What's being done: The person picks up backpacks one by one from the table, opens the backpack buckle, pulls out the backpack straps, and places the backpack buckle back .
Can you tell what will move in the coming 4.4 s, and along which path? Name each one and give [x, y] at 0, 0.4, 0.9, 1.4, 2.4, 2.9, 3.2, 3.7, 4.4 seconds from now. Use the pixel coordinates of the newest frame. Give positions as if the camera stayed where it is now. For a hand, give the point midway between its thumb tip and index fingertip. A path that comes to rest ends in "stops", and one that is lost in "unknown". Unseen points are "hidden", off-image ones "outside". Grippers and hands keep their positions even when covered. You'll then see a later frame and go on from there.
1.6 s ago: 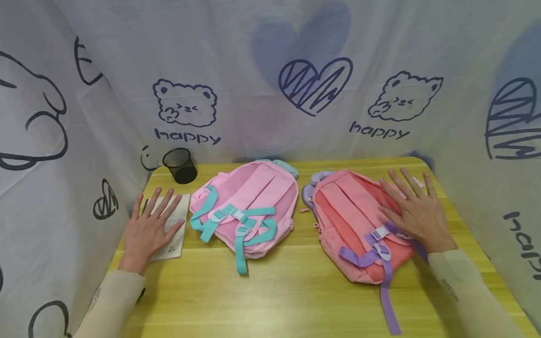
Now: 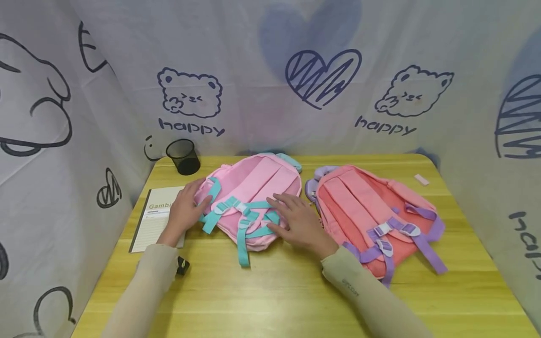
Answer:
light pink backpack with teal straps: [253, 198] [253, 198] [252, 198] [255, 198] [260, 203] [263, 212] [266, 216] stops
left hand: [209, 186] [211, 190] [212, 191] [213, 193] [217, 207] [224, 231] [228, 242] [245, 233] [268, 233]
right hand: [266, 210] [264, 216] [264, 217] [250, 206] [257, 218] [269, 229] [273, 233] stops

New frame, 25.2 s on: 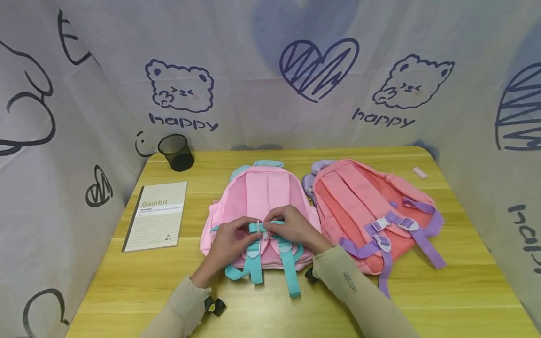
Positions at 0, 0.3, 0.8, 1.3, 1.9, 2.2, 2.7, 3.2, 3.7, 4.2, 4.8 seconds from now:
left hand: [260, 226] [261, 226] [260, 226] [260, 226] [260, 226] [260, 224] [261, 226] [258, 224] [260, 227] [259, 224] [251, 215]

